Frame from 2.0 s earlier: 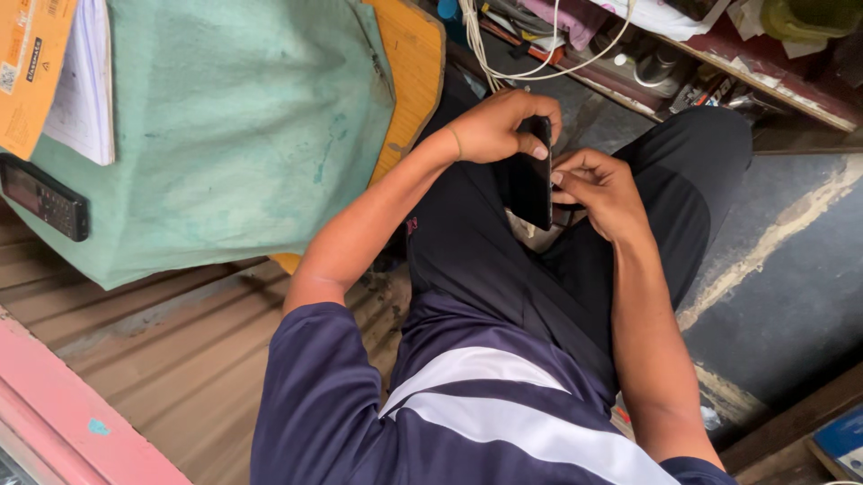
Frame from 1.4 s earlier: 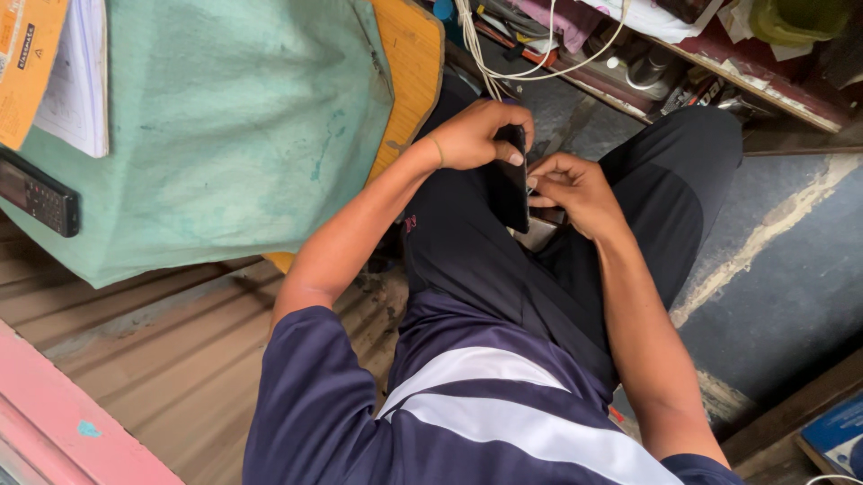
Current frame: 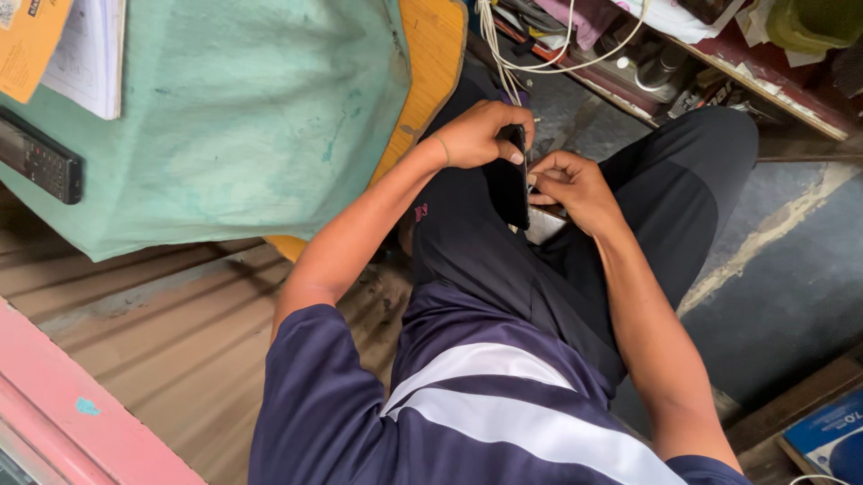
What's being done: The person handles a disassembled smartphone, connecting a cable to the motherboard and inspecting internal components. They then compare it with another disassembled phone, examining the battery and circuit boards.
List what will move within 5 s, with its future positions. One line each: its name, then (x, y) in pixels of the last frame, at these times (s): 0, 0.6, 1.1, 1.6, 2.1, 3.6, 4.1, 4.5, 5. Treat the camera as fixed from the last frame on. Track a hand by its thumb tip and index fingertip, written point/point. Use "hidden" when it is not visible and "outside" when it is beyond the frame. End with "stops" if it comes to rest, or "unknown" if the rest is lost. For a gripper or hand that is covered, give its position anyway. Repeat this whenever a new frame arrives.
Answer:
disassembled black smartphone: (511, 176) (510, 178) (508, 178) (508, 180) (507, 181) (508, 179) (524, 167) (550, 147) (557, 150)
left hand: (519, 161)/(524, 142) (517, 162)/(521, 144) (515, 163)/(520, 144) (514, 164)/(520, 146) (514, 165)/(518, 148) (513, 162)/(518, 144) (509, 157)/(514, 139) (520, 138)/(530, 70) (528, 132)/(531, 96)
right hand: (534, 179)/(531, 174) (532, 179)/(529, 176) (529, 180)/(526, 177) (529, 180)/(525, 179) (527, 181)/(524, 180) (527, 180)/(524, 179) (538, 161)/(519, 153) (546, 176)/(557, 151) (548, 180)/(569, 158)

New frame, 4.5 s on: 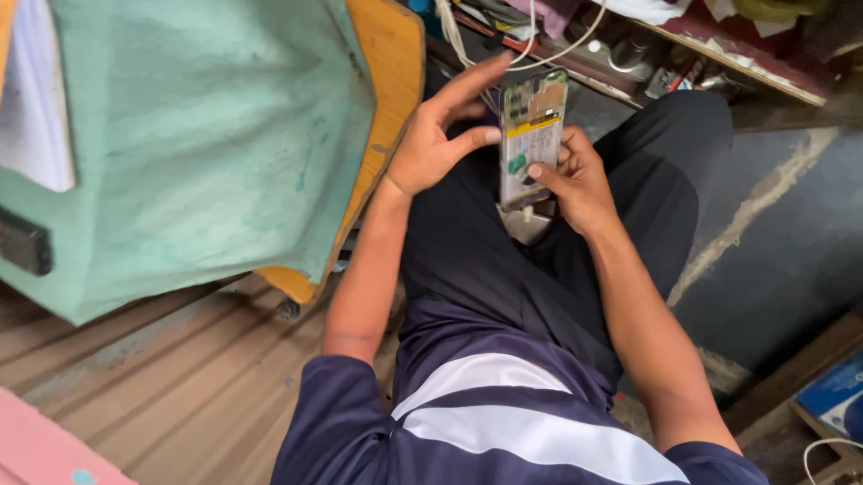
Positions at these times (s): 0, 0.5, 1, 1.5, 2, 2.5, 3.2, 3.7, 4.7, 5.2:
disassembled black smartphone: (531, 139) (538, 142) (535, 144) (535, 144) (541, 157) (547, 158) (553, 151) (546, 155) (543, 157) (540, 159)
left hand: (497, 137)/(499, 68) (506, 127)/(506, 91) (506, 127)/(509, 96) (503, 127)/(508, 97) (524, 143)/(526, 114) (529, 143)/(523, 97) (542, 135)/(545, 104) (558, 131)/(543, 85) (552, 129)/(542, 92) (550, 127)/(539, 96)
right hand: (530, 169)/(539, 142) (532, 173)/(551, 149) (529, 175)/(550, 151) (526, 175)/(548, 151) (570, 123)/(583, 90) (569, 123)/(581, 105) (572, 120)/(584, 104) (567, 123)/(579, 108) (561, 128)/(572, 103) (560, 132)/(569, 106)

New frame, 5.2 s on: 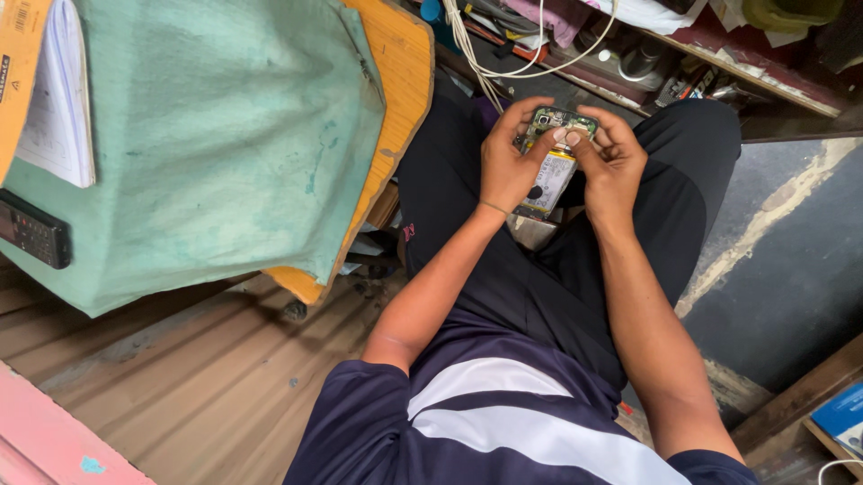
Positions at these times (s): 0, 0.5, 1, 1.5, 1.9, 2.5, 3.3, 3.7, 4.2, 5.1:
left hand: (560, 131)/(550, 100) (544, 119)/(529, 92) (550, 121)/(535, 91) (560, 135)/(549, 103) (561, 136)/(544, 102) (560, 137)/(543, 106) (564, 139)/(550, 108) (563, 139)/(551, 109) stops

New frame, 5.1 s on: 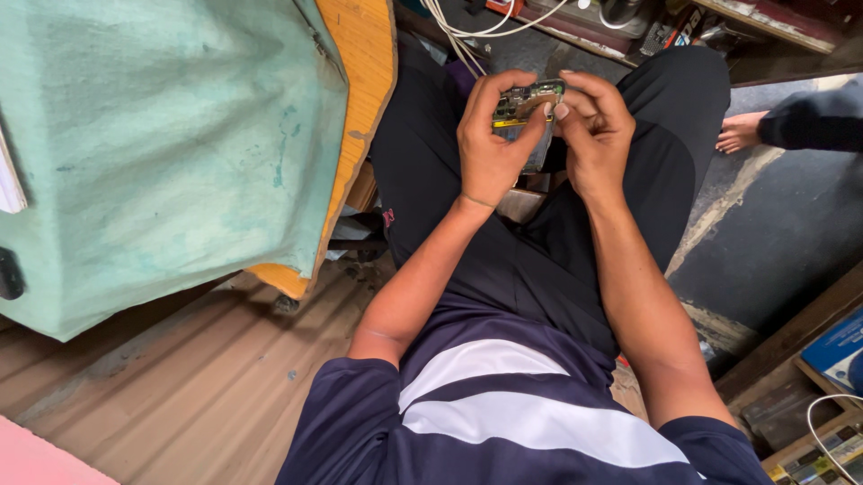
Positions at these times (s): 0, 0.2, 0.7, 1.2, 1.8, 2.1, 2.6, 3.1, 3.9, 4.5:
disassembled black smartphone: (529, 119) (529, 119) (530, 118) (531, 120) (526, 118) (527, 118) (530, 120) (531, 131) (537, 139) (538, 138)
left hand: (543, 107)/(527, 77) (544, 107)/(528, 78) (544, 106)/(528, 79) (546, 108)/(530, 81) (544, 103)/(523, 73) (545, 101)/(523, 72) (548, 104)/(525, 76) (553, 128)/(535, 100) (559, 133)/(542, 108) (559, 132)/(542, 107)
right hand: (559, 106)/(568, 76) (559, 106)/(568, 76) (558, 106)/(568, 79) (560, 108)/(569, 80) (553, 103)/(562, 74) (553, 104)/(560, 74) (555, 108)/(562, 80) (562, 131)/(576, 104) (570, 135)/(582, 111) (570, 134)/(583, 109)

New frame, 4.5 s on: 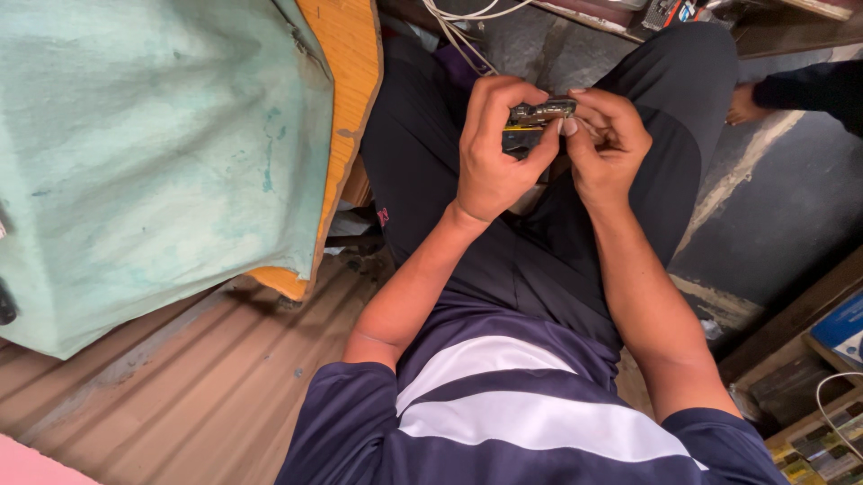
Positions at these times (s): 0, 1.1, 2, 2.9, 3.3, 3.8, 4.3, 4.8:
disassembled black smartphone: (534, 125) (537, 122) (535, 123) (537, 123) (537, 123) (538, 123) (540, 150) (547, 153)
left hand: (555, 120)/(537, 95) (556, 119)/(539, 91) (555, 120)/(538, 93) (558, 120)/(541, 92) (557, 121)/(540, 93) (558, 121)/(540, 93) (566, 150)/(545, 117) (572, 152)/(553, 123)
right hand: (568, 120)/(581, 92) (570, 117)/(582, 92) (569, 120)/(581, 92) (572, 117)/(583, 92) (571, 117)/(583, 92) (571, 117)/(584, 94) (582, 151)/(594, 122) (587, 152)/(601, 127)

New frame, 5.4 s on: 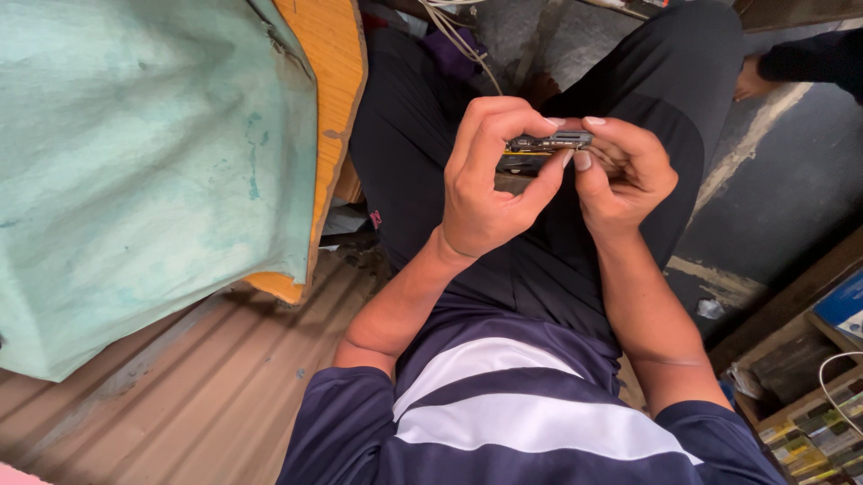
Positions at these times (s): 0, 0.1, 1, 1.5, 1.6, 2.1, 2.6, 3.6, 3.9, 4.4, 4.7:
disassembled black smartphone: (541, 150) (539, 150) (531, 147) (529, 142) (529, 142) (531, 144) (535, 136) stops
left hand: (565, 150)/(544, 123) (565, 149)/(545, 121) (555, 149)/(534, 118) (552, 141)/(534, 109) (551, 142)/(532, 110) (555, 143)/(534, 112) (552, 144)/(541, 102) (554, 135)/(537, 107) (553, 135)/(537, 107) (555, 137)/(539, 109) (554, 136)/(542, 102)
right hand: (582, 145)/(595, 121) (582, 146)/(595, 119) (571, 153)/(585, 114) (570, 150)/(585, 108) stops

